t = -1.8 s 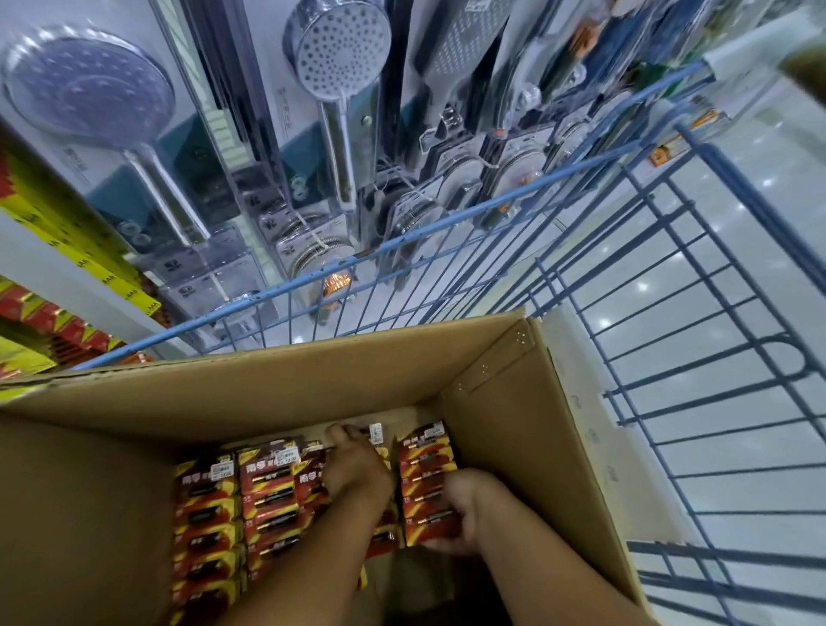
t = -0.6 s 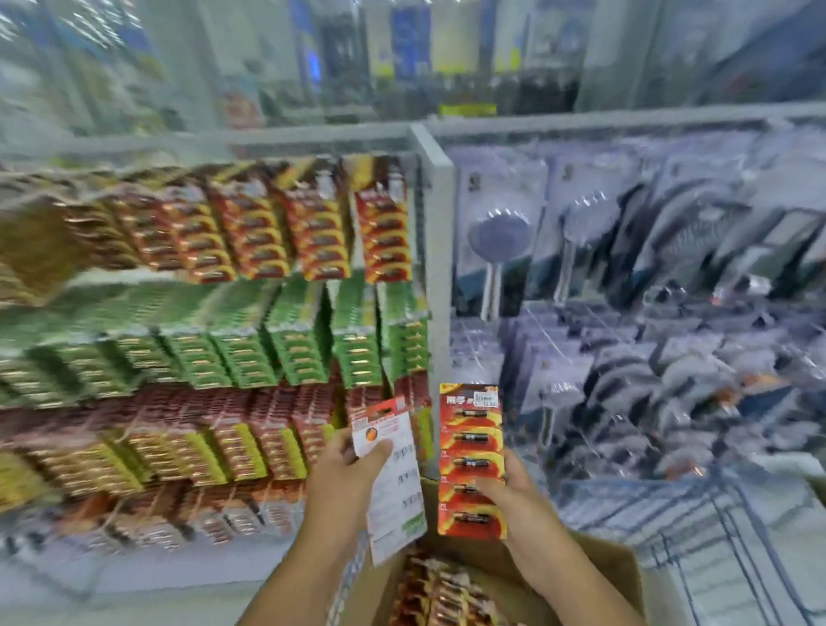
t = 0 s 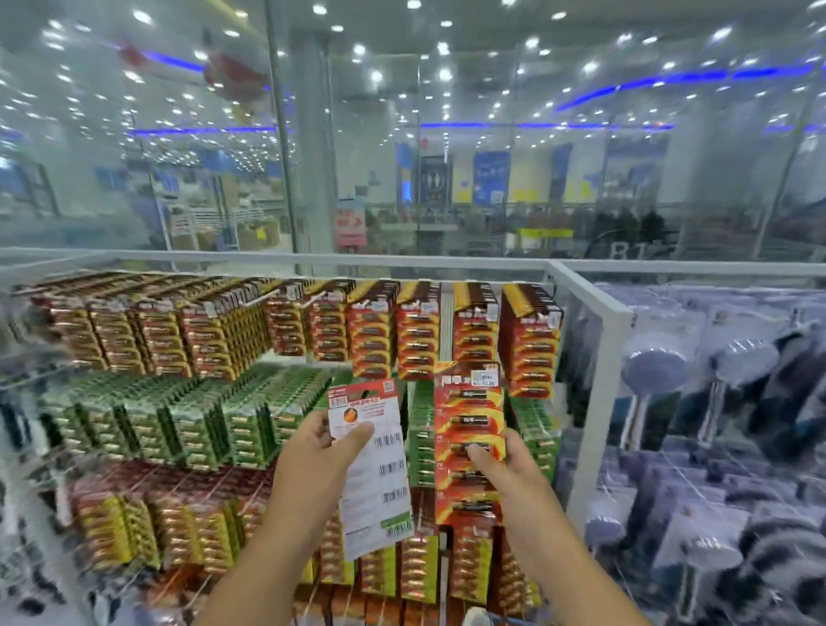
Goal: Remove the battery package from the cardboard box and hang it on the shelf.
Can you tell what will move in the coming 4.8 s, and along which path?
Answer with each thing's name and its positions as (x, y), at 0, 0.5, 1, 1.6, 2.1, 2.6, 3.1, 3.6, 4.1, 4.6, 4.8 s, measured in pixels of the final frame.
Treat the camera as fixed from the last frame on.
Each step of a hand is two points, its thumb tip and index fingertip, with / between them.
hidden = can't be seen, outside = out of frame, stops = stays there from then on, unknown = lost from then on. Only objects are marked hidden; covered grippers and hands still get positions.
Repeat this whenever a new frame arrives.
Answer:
red and yellow battery package: (470, 444) (446, 387) (514, 378) (421, 357) (420, 351) (422, 344) stops
red and yellow battery package: (370, 467) (329, 376) (405, 373) (356, 356) (343, 354) (336, 349) (354, 339) (345, 338) (352, 342) (361, 335) (361, 333)
left hand: (370, 419)/(362, 409) (344, 344)/(339, 336) (410, 343)/(402, 334) (360, 332)/(355, 327) (350, 329)/(345, 323) (346, 327)/(341, 323) (342, 315)/(341, 315) (341, 336)/(346, 334) (348, 339)/(353, 337) (357, 331)/(355, 335) (355, 338)/(348, 340)
right hand: (468, 439)/(474, 422) (439, 380)/(445, 371) (510, 371)/(514, 363) (419, 353)/(420, 345) (414, 338)/(419, 336) (392, 354)/(411, 341) (359, 360)/(353, 345) (366, 351)/(369, 344) (394, 354)/(423, 338) (397, 363)/(421, 346) (401, 366)/(423, 351)

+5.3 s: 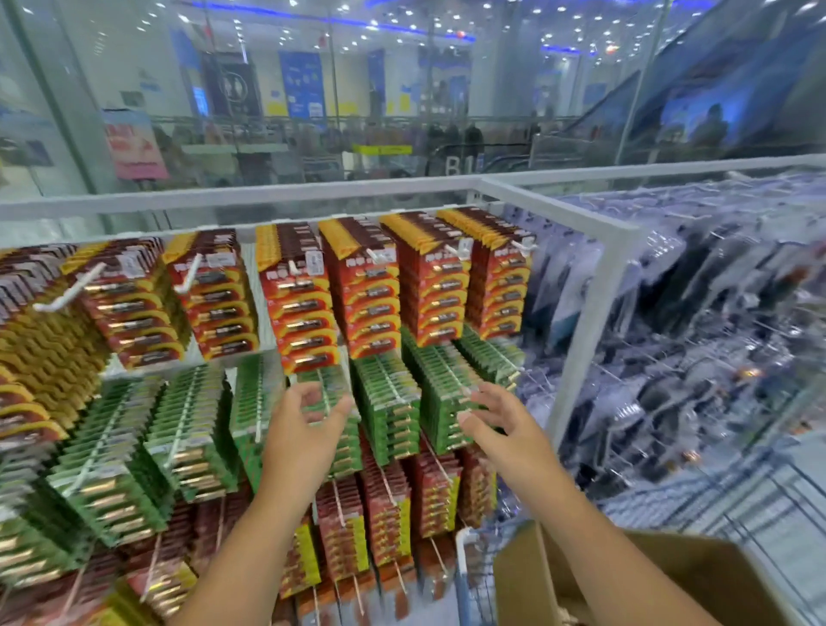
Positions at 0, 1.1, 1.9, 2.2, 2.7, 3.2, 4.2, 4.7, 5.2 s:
red and yellow battery package: hidden outside outside outside outside (664, 580) outside outside outside
red and yellow battery package: hidden outside outside outside outside (705, 602) outside outside (197, 441)
left hand: (357, 395)/(327, 381) (628, 615)/(593, 603) outside outside outside (636, 579)/(621, 566) outside outside outside
right hand: (470, 410)/(484, 381) (674, 617)/(672, 602) outside outside outside (705, 596)/(692, 590) (757, 610)/(700, 585) outside/(237, 590) (191, 399)/(196, 389)

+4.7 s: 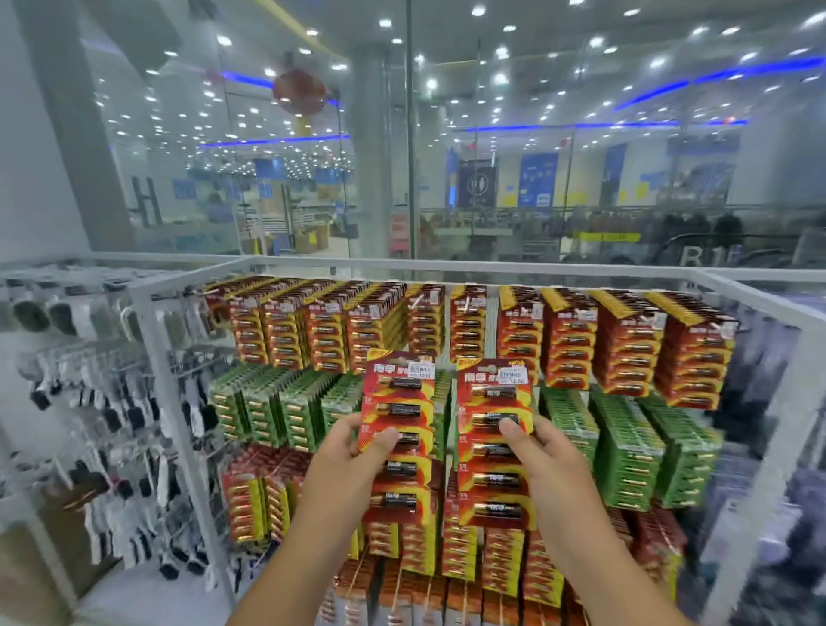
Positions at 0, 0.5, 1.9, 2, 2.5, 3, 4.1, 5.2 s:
red and yellow battery package: (398, 436) (394, 370) (412, 336) (414, 333) (421, 326) stops
red and yellow battery package: (496, 443) (466, 374) (461, 337) (461, 336) stops
left hand: (392, 427)/(389, 418) (394, 351)/(384, 353) (411, 326)/(412, 334) (409, 320)/(413, 329) (417, 327)/(411, 331) (431, 352)/(411, 338) (548, 487)/(545, 475) outside
right hand: (501, 415)/(494, 409) (471, 353)/(470, 352) (465, 326)/(469, 329) (465, 326)/(467, 329) (469, 324)/(472, 326) (462, 336)/(486, 334) (660, 565)/(676, 561) outside

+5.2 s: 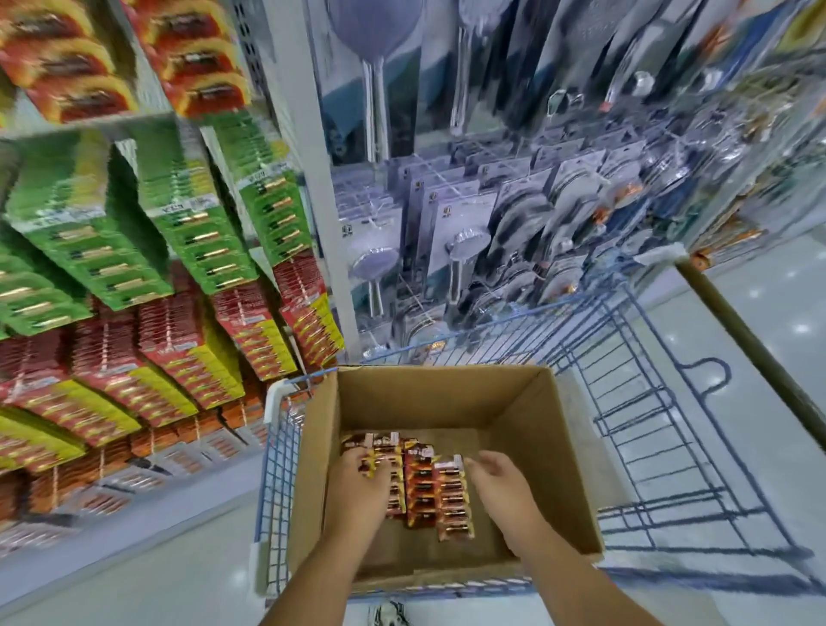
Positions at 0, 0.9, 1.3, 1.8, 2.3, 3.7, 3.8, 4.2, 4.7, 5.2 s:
red and yellow battery package: (361, 458) (361, 458) (372, 477) (398, 455) (419, 445) hidden hidden hidden hidden outside
red and yellow battery package: (452, 497) (452, 497) (448, 497) (458, 464) (480, 414) hidden hidden outside outside outside
left hand: (385, 455)/(365, 445) (379, 465)/(352, 460) (395, 480)/(363, 476) (396, 449)/(388, 440) (390, 417)/(382, 405) unknown
right hand: (471, 461)/(478, 456) (430, 485)/(462, 479) (431, 483)/(444, 481) (454, 455)/(452, 451) (479, 387)/(464, 389) unknown

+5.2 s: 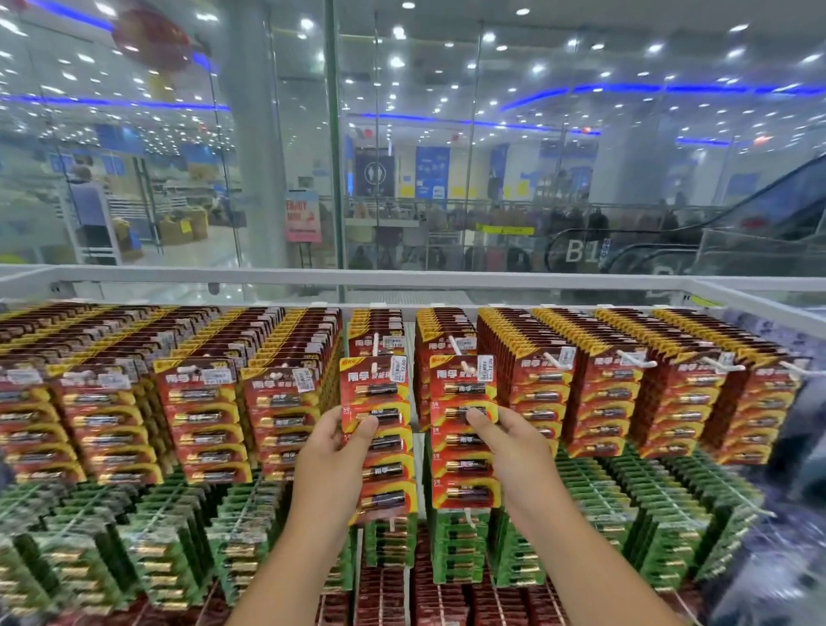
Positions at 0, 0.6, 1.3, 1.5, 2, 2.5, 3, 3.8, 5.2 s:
red and yellow battery package: (378, 436) (379, 386) (377, 375) stops
red and yellow battery package: (465, 431) (448, 392) (448, 378) stops
left hand: (371, 409)/(363, 400) (372, 381)/(355, 372) (404, 424)/(376, 404) (437, 439)/(416, 417) outside/(732, 613) outside outside outside outside
right hand: (471, 400)/(468, 403) (454, 374)/(461, 373) (448, 411)/(473, 397) (486, 440)/(505, 425) outside outside outside outside outside

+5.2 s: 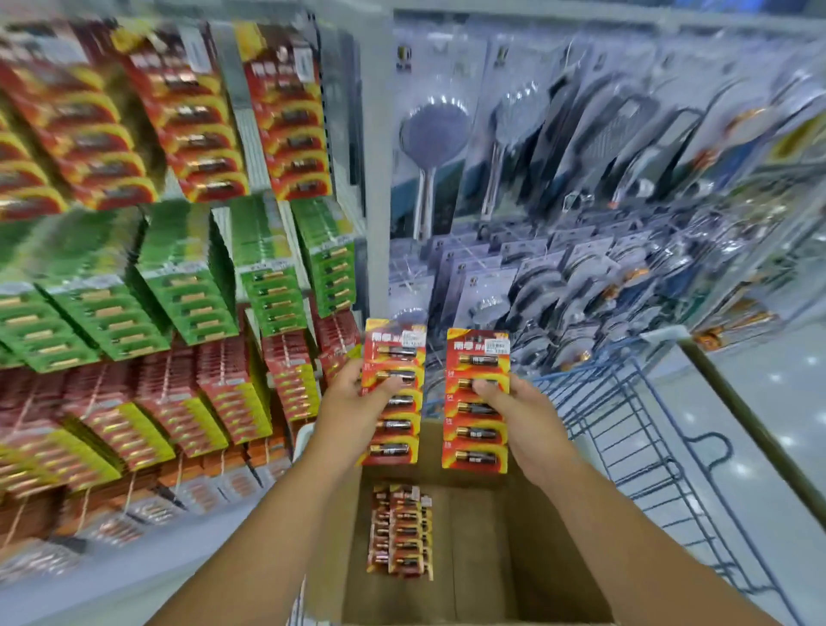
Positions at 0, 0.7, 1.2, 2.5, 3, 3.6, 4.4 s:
red and yellow battery package: (392, 392) (35, 350) outside outside outside outside outside
red and yellow battery package: (476, 400) (283, 317) outside outside outside outside outside
left hand: (398, 376)/(391, 365) (84, 289)/(79, 263) outside outside outside outside outside
right hand: (476, 380)/(471, 379) (293, 266)/(288, 263) outside outside outside outside outside/(43, 251)

